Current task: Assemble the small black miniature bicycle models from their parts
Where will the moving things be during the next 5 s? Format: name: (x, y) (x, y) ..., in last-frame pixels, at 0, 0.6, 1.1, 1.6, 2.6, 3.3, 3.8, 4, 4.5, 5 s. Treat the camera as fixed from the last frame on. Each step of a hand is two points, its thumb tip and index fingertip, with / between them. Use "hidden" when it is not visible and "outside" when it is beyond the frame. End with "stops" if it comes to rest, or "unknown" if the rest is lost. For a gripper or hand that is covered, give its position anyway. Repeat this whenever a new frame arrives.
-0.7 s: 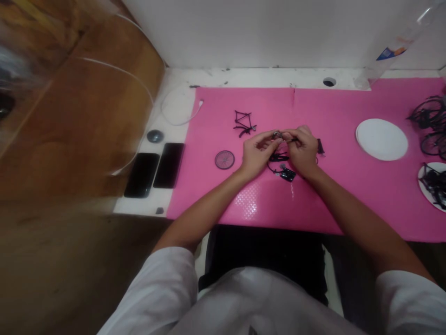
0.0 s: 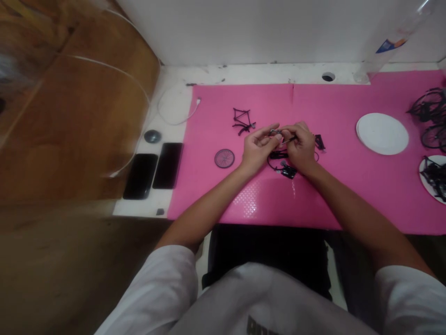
left hand: (282, 136)/(279, 126) (273, 136)/(279, 133) (275, 140)/(282, 135) (274, 138)/(279, 132) (281, 136)/(274, 133) (275, 133)/(275, 130) (275, 133)/(275, 129) (273, 134)/(277, 130) (274, 134)/(272, 119) (276, 139)/(270, 120)
right hand: (283, 132)/(280, 136) (282, 132)/(279, 132) (280, 132)/(282, 130) (278, 135)/(280, 134) (278, 135)/(278, 134) (276, 137)/(276, 136) (274, 138)/(276, 137) (275, 139)/(276, 136) (275, 137)/(278, 135) (277, 136)/(279, 134)

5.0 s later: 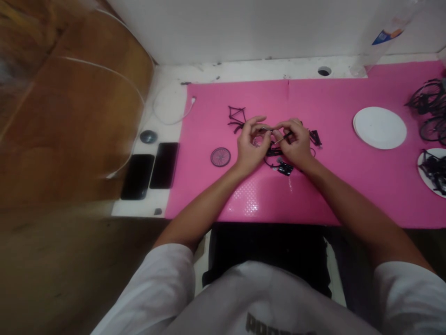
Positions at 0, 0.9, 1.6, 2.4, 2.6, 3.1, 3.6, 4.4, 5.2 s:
small precision screwdriver: (285, 136) (279, 127) (275, 130) (275, 129) (279, 132) stops
miniature crank and pedal assembly: (264, 129) (257, 126) (256, 125) (257, 126) stops
left hand: (271, 135)/(264, 116) (263, 125)/(259, 118) (263, 123)/(258, 121) (264, 124)/(261, 122) (267, 125)/(264, 124) stops

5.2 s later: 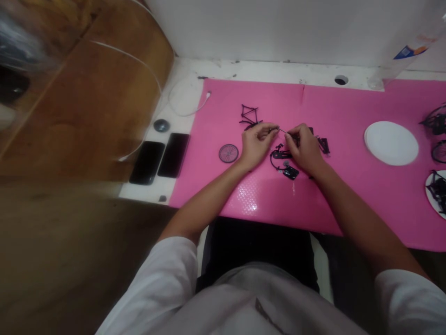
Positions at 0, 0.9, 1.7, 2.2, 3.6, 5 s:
right hand: (284, 135)/(288, 135) (286, 132)/(288, 138) (280, 134)/(278, 148) (285, 127)/(288, 140) (283, 135)/(284, 135) (283, 138)/(279, 136)

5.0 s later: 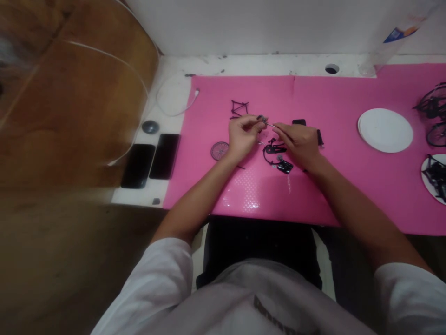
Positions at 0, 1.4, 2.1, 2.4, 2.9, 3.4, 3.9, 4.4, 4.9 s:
miniature crank and pedal assembly: (262, 120) (263, 123) (262, 128) (262, 124) (261, 124) (261, 129) stops
right hand: (274, 131)/(271, 129) (276, 128)/(273, 134) (273, 118)/(271, 139) (274, 117)/(272, 135) (271, 131)/(274, 135) (271, 122)/(270, 142) (269, 129)/(272, 133) (267, 130)/(270, 143) (269, 128)/(268, 139)

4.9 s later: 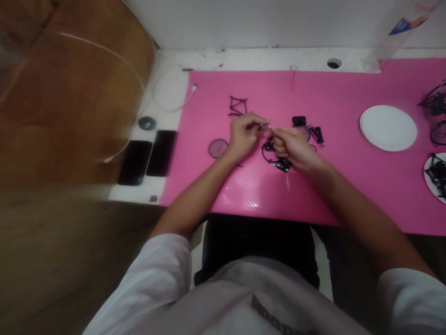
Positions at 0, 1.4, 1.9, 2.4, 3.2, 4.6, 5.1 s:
small precision screwdriver: (275, 130) (275, 131) (275, 130) (273, 133) (273, 128) (287, 128) hidden
miniature crank and pedal assembly: (263, 127) (263, 127) (263, 125) (261, 128) (263, 127) (264, 117) (253, 111)
left hand: (262, 123)/(267, 125) (266, 124)/(269, 127) (266, 123)/(267, 125) (265, 123)/(267, 126) (267, 124)/(267, 126) (267, 112)/(269, 112) (253, 101)/(255, 105)
right hand: (268, 125)/(267, 137) (271, 125)/(270, 137) (272, 129)/(271, 133) (267, 124)/(268, 141) (270, 129)/(270, 136) (281, 126)/(280, 131) (277, 129)/(273, 127)

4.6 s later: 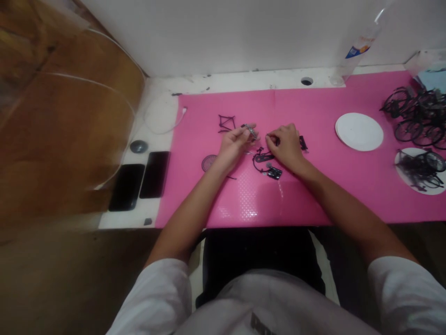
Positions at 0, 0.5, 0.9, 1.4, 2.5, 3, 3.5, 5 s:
miniature crank and pedal assembly: (250, 131) (239, 126) (239, 125) (238, 126) (227, 117) (250, 129) (266, 130) (267, 127)
black miniature bicycle frame: (226, 124) (226, 124) (226, 124) (226, 124) (226, 124) (226, 124) (226, 124) (246, 126)
curved black miniature fender: (256, 167) (256, 167) (256, 167) (256, 167) (254, 140) (255, 144) (255, 144) hidden
left hand: (252, 127)/(255, 126) (238, 118)/(241, 121) (237, 117)/(241, 120) (237, 117)/(241, 122) (222, 110)/(228, 110) (251, 132)/(248, 130) (252, 135)/(252, 132) (262, 143)/(257, 137)
right hand: (267, 137)/(268, 142) (264, 140)/(261, 138) (260, 147)/(257, 150) (262, 143)/(259, 144) (264, 134)/(265, 136) (255, 144)/(253, 134) (262, 135)/(261, 129) (268, 129)/(267, 126)

